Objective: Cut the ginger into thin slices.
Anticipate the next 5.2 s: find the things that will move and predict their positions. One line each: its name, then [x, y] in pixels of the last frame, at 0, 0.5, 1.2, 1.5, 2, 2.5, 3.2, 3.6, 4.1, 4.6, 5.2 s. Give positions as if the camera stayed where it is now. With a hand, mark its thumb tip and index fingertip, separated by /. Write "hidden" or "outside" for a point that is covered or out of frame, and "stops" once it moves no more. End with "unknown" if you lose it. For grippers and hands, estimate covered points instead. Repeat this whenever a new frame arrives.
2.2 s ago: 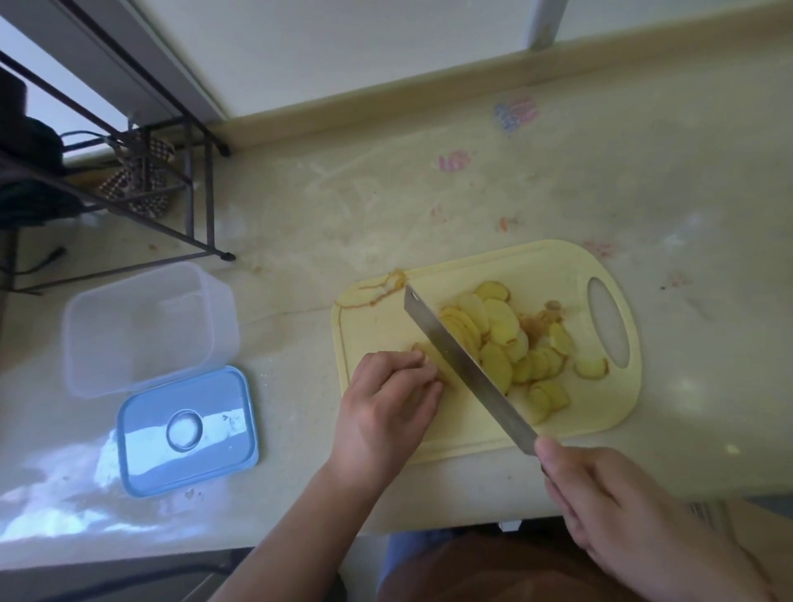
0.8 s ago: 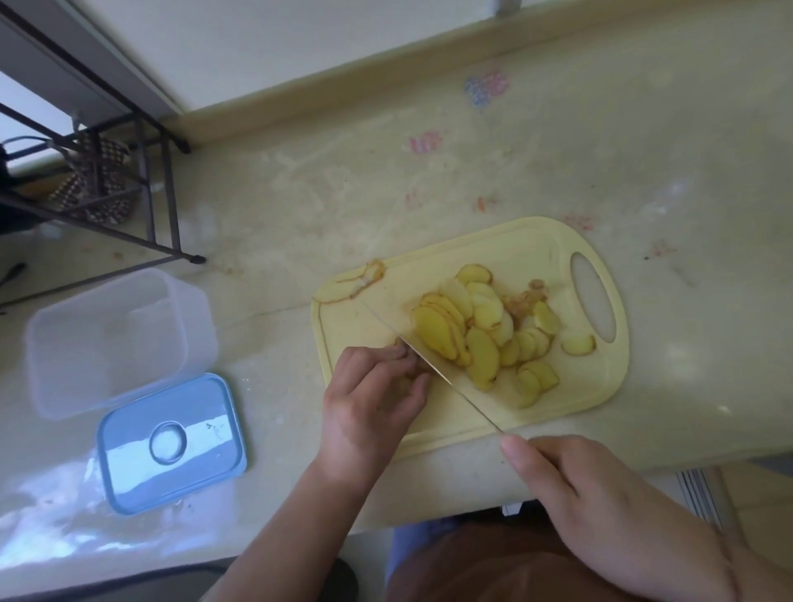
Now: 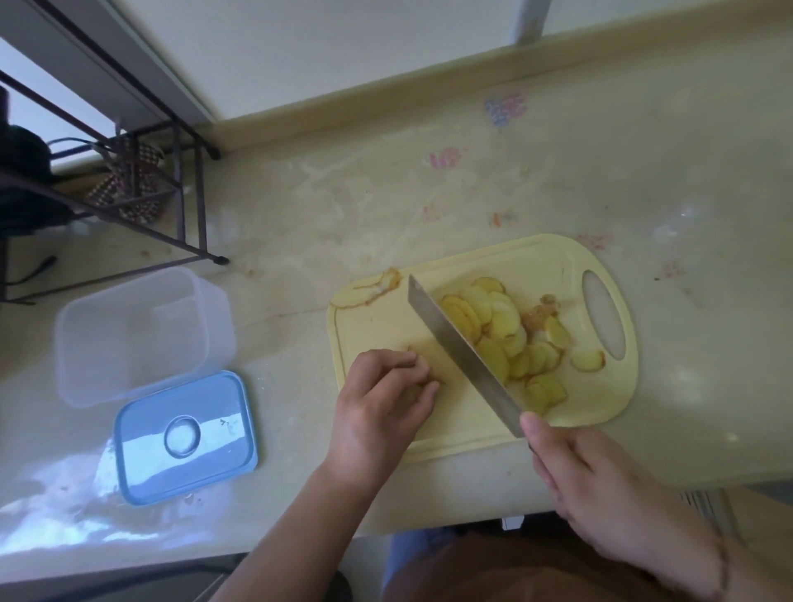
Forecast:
steel cleaver with brown handle: [475, 366] [451, 382] [429, 368] [421, 357] [446, 356] [436, 380] [433, 379] [430, 373] [422, 366] [434, 380] [450, 345]
small chunk of ginger root: [416, 362] [423, 364] [417, 367] [421, 367] [420, 369] [417, 378] [417, 378] [417, 378] [419, 375] [422, 370] [423, 380]
right hand: [526, 416]/[570, 479] [527, 453]/[565, 502] [487, 421]/[529, 484] [479, 412]/[525, 470] [495, 388]/[535, 450] [506, 449]/[559, 497] [502, 437]/[556, 496] [499, 430]/[552, 493] [484, 429]/[537, 485] [486, 439]/[533, 496] [491, 380]/[526, 452]

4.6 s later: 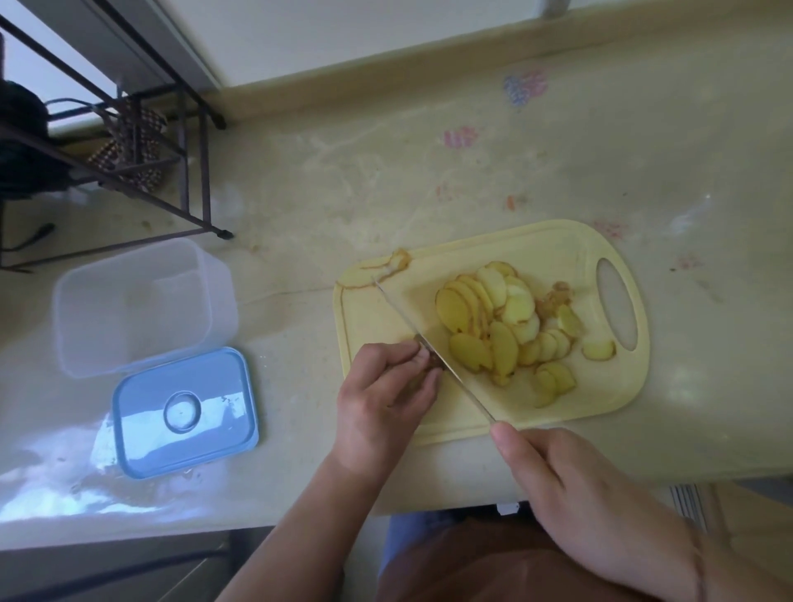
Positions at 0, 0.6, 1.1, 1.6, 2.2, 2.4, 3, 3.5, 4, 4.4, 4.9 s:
steel cleaver with brown handle: [444, 362] [461, 328] [459, 316] [458, 344] [459, 345] [452, 347] [425, 370] [424, 367] [399, 345] [408, 347] [408, 363]
small chunk of ginger root: [429, 354] [429, 363] [408, 366] [428, 366] [410, 365] [415, 362] [419, 364] [425, 368] [417, 365] [420, 364] [416, 371]
left hand: [424, 366]/[415, 354] [433, 367]/[419, 347] [432, 381]/[399, 365] [443, 372]/[412, 385] [426, 373]/[398, 355] [422, 370]/[403, 370] [417, 368]/[412, 367] [408, 371]/[410, 371] [409, 371]/[409, 371] [408, 370]/[410, 365] [403, 369]/[405, 381]
right hand: [497, 423]/[540, 482] [503, 365]/[534, 438] [510, 359]/[535, 437] [501, 391]/[531, 445] [506, 392]/[539, 448] [504, 406]/[533, 459] [497, 434]/[525, 481] [494, 435]/[524, 479] [454, 400]/[493, 451] [467, 395]/[516, 455] [473, 423]/[527, 471]

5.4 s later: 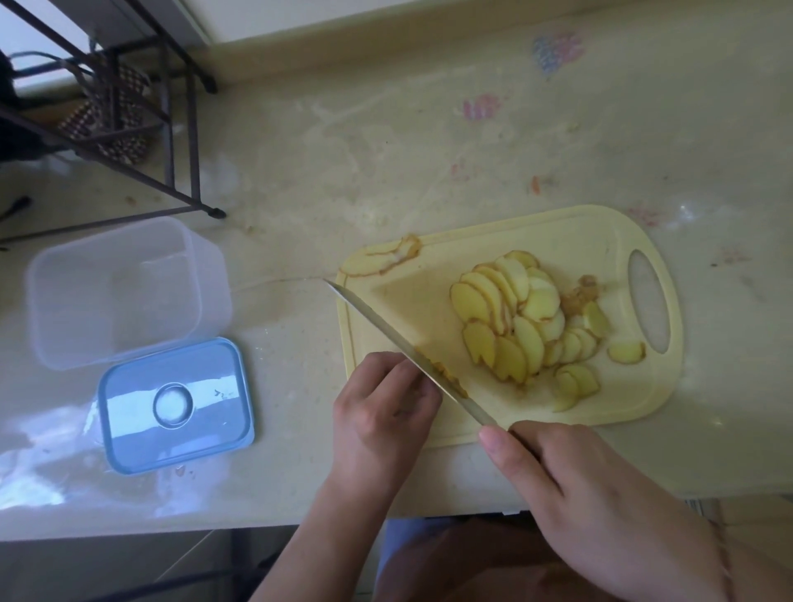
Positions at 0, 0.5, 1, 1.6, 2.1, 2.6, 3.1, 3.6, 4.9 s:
steel cleaver with brown handle: [421, 362] [416, 361] [406, 341] [419, 355] [428, 376] [427, 375] [408, 340] [422, 367] [434, 358]
right hand: [497, 437]/[548, 480] [494, 446]/[545, 488] [468, 396]/[508, 450] [493, 428]/[547, 472] [513, 458]/[514, 477] [515, 456]/[505, 469] [478, 393]/[523, 443] [512, 445]/[532, 476] [512, 415]/[558, 470]

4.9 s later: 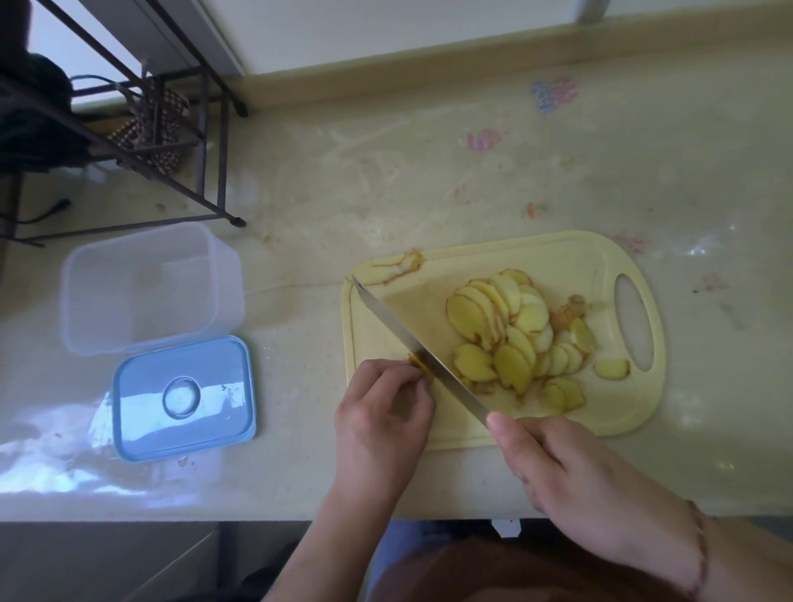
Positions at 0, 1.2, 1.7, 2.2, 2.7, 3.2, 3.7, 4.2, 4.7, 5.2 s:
steel cleaver with brown handle: [429, 360] [424, 361] [413, 361] [412, 357] [419, 354] [409, 370] [424, 343] [400, 358] [406, 366] [396, 360]
right hand: [496, 413]/[540, 472] [492, 416]/[546, 473] [469, 422]/[519, 471] [463, 415]/[503, 470] [477, 415]/[526, 469] [468, 432]/[515, 490] [479, 397]/[524, 461] [453, 419]/[499, 473] [464, 430]/[522, 485] [442, 409]/[480, 460]

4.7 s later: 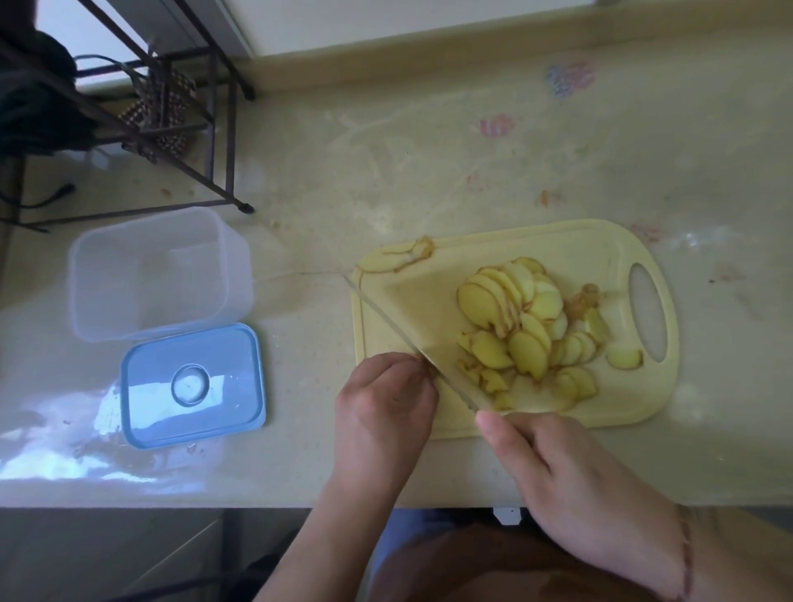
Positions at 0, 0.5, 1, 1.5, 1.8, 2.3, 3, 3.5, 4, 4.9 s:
steel cleaver with brown handle: [421, 354] [410, 347] [415, 350] [412, 359] [405, 340] [418, 341] [407, 362] [403, 344] [463, 330] [440, 435]
small chunk of ginger root: [428, 364] [426, 366] [425, 365] [425, 367] [425, 366] [420, 370] [420, 368] [426, 372] [411, 325] hidden
left hand: [418, 378]/[423, 373] [420, 378]/[425, 376] [419, 381]/[422, 375] [418, 388]/[424, 380] [416, 385]/[422, 381] [414, 384]/[406, 368] [416, 378]/[420, 380] [417, 382]/[421, 381] [399, 332]/[397, 332] [427, 333]/[413, 349]
right hand: [482, 417]/[538, 473] [458, 396]/[494, 449] [478, 415]/[532, 471] [477, 424]/[532, 480] [449, 390]/[489, 446] [483, 412]/[527, 469] [471, 430]/[526, 482] [458, 397]/[501, 456] [519, 378]/[557, 453] [462, 467]/[499, 403]

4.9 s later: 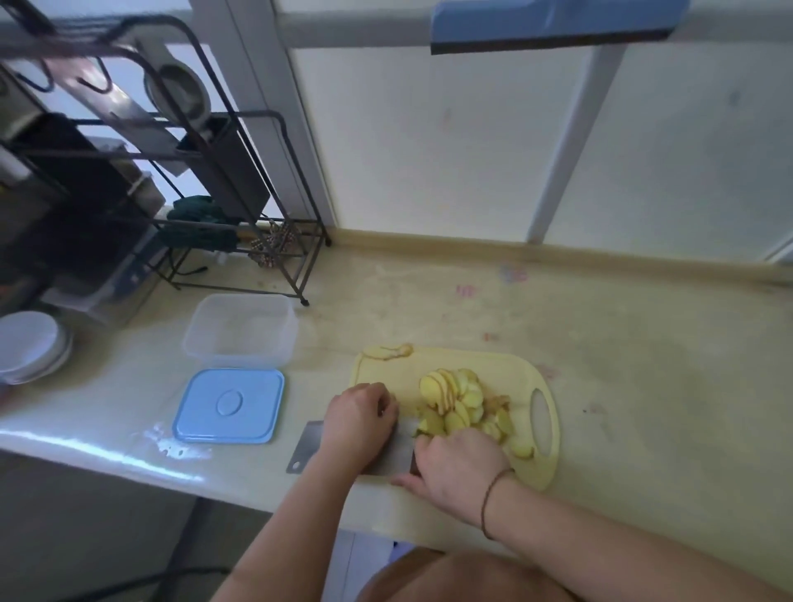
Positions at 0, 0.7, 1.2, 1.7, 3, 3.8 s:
steel cleaver with brown handle: [382, 454] [389, 465] [560, 432] [573, 439] [570, 397] [544, 403]
pile of yellow ginger slices: [460, 402] [460, 402] [460, 402] [448, 413] [424, 407] [410, 385]
left hand: [392, 397]/[381, 407] [417, 390]/[394, 368] [456, 390]/[448, 366] [511, 466]/[508, 429] [440, 400]/[442, 376] [456, 420]/[435, 416]
right hand: [389, 471]/[425, 448] [400, 481]/[433, 452] [616, 467]/[632, 519] [600, 471]/[594, 528] [597, 433]/[597, 487] [573, 441]/[588, 496]

